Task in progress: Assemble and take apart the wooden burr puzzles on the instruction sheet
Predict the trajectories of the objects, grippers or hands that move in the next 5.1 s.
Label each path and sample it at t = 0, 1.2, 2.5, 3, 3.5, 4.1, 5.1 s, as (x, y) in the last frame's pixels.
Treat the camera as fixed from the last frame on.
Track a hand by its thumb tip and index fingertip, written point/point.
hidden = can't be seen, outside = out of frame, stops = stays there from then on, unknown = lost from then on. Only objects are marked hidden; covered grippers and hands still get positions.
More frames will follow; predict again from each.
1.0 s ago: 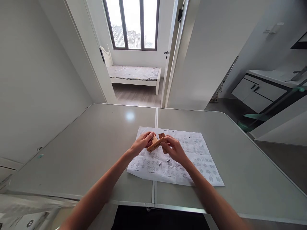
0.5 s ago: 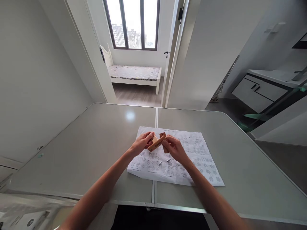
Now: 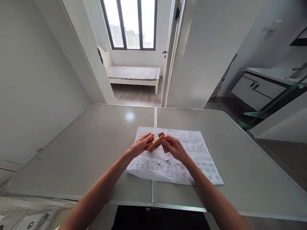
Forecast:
left hand: (165, 132)/(164, 138) (166, 132)/(165, 139) (168, 136)/(162, 135) (164, 131)/(162, 134) (165, 132)/(167, 131) (166, 133)/(170, 132) (165, 138)/(170, 135)
right hand: (172, 138)/(171, 142) (171, 138)/(171, 142) (178, 131)/(173, 141) (171, 137)/(172, 144) (171, 137)/(172, 144) (170, 137)/(168, 142) (169, 141)/(166, 147)

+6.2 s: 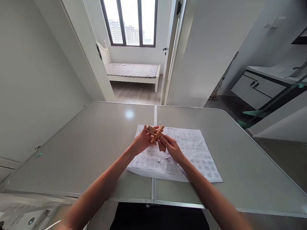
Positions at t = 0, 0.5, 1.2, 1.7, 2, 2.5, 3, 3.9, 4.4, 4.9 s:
dark wooden burr puzzle: (156, 135) (150, 134) (155, 138) (156, 141) (156, 143) (153, 139) (154, 142) (157, 141) (158, 141) (161, 139)
left hand: (158, 124)/(169, 126) (157, 123)/(164, 126) (164, 128)/(166, 136) (167, 131)/(167, 139) (168, 132)/(167, 141) (163, 126)/(165, 137) (163, 128)/(169, 135) (164, 129)/(171, 127) (164, 129)/(171, 127) (168, 137)/(171, 124)
right hand: (172, 135)/(169, 140) (175, 132)/(173, 130) (177, 132)/(174, 136) (173, 140)/(171, 140) (173, 141)/(171, 142) (173, 135)/(170, 137) (171, 138)/(169, 139) (172, 138)/(170, 137) (173, 138)/(170, 135) (175, 134)/(171, 131)

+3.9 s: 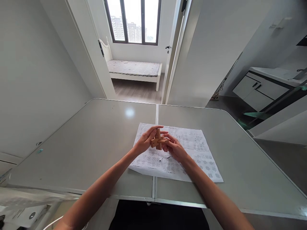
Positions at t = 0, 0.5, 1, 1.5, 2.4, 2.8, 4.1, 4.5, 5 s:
dark wooden burr puzzle: (159, 140) (159, 140) (163, 137) (186, 126) (196, 128) stops
light notched wooden puzzle piece: hidden hidden hidden hidden (157, 137) (157, 137) (157, 137) (165, 138) (168, 133)
left hand: (166, 128)/(173, 125) (167, 128)/(173, 126) (170, 136)/(173, 122) (169, 131)/(171, 126) (160, 127)/(163, 125) unknown
right hand: (174, 137)/(172, 136) (174, 137)/(171, 134) (177, 133)/(173, 130) (190, 124)/(192, 124) (202, 122)/(201, 126) (198, 122)/(198, 127) (169, 142)/(167, 135) (169, 142)/(172, 130) (172, 138)/(176, 126)

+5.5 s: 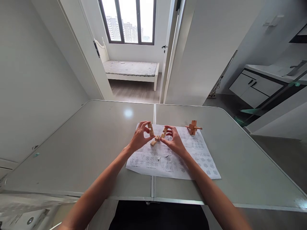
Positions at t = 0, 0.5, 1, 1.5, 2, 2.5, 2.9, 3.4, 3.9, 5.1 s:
light notched wooden puzzle piece: (164, 132) (166, 132) (164, 132) (164, 132) (160, 133) (154, 126) (152, 125) (156, 129) (158, 131) (158, 138)
light notched wooden puzzle piece: (155, 141) (155, 141) (155, 141) (155, 141) (155, 141) (154, 141) (160, 133) (159, 132) (158, 131) (157, 134)
left hand: (165, 134)/(163, 121) (164, 134)/(165, 123) (164, 134)/(161, 123) (163, 134)/(160, 125) (169, 134)/(170, 136) (164, 127)/(164, 127) (164, 127)/(161, 119) (168, 132)/(165, 123) (170, 136)/(169, 126) (167, 131)/(167, 130)
right hand: (170, 136)/(174, 125) (171, 135)/(176, 124) (170, 136)/(174, 123) (170, 136)/(174, 123) (168, 137)/(171, 124) (168, 139)/(165, 134) (173, 131)/(174, 130) (174, 130)/(172, 128) (173, 131)/(172, 129) (172, 133)/(172, 132)

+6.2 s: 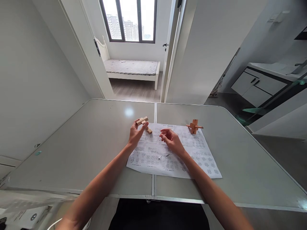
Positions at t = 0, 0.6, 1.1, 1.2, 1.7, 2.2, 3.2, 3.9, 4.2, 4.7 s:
light notched wooden puzzle piece: (149, 130) (157, 137) (160, 134) (161, 134) (160, 133) (158, 133) (158, 134) (158, 135) (159, 131) (182, 125)
light notched wooden puzzle piece: (142, 122) (150, 126) (155, 132) (155, 133) (156, 135) (157, 136) (158, 135) (158, 135) (159, 131) (182, 125)
light notched wooden puzzle piece: (142, 120) (150, 125) (154, 129) (155, 129) (156, 132) (156, 134) (157, 134) (157, 134) (159, 131) (182, 124)
left hand: (157, 121)/(153, 117) (165, 127)/(161, 121) (168, 134)/(166, 123) (168, 135)/(167, 124) (168, 136)/(169, 126) (168, 137)/(170, 128) (172, 140)/(171, 126) (171, 141)/(172, 126) (169, 135)/(169, 122) (167, 130)/(166, 126)
right hand: (171, 132)/(171, 130) (167, 138)/(166, 133) (170, 132)/(172, 129) (170, 131)/(173, 130) (170, 132)/(172, 131) (169, 133)/(172, 133) (173, 131)/(170, 135) (174, 131)/(172, 137) (175, 129)/(173, 136) (189, 120)/(188, 125)

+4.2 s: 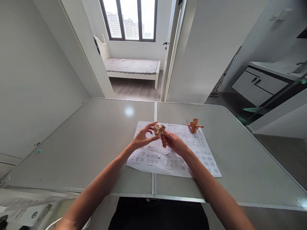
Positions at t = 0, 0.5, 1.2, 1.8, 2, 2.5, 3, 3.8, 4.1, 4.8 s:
light notched wooden puzzle piece: (160, 130) (182, 124) stops
light notched wooden puzzle piece: (160, 130) (182, 124) (182, 124) stops
light notched wooden puzzle piece: (159, 130) (182, 123) (182, 124) stops
left hand: (169, 134)/(169, 121) (167, 129)/(167, 125) (167, 130)/(166, 126) (167, 130)/(166, 127) (167, 130)/(167, 128) (166, 130)/(166, 128) (167, 131)/(166, 129) stops
right hand: (175, 128)/(173, 135) (189, 120)/(189, 124) (191, 122)/(191, 124) (185, 121)/(186, 125) (179, 125)/(180, 128) (174, 128)/(175, 132) stops

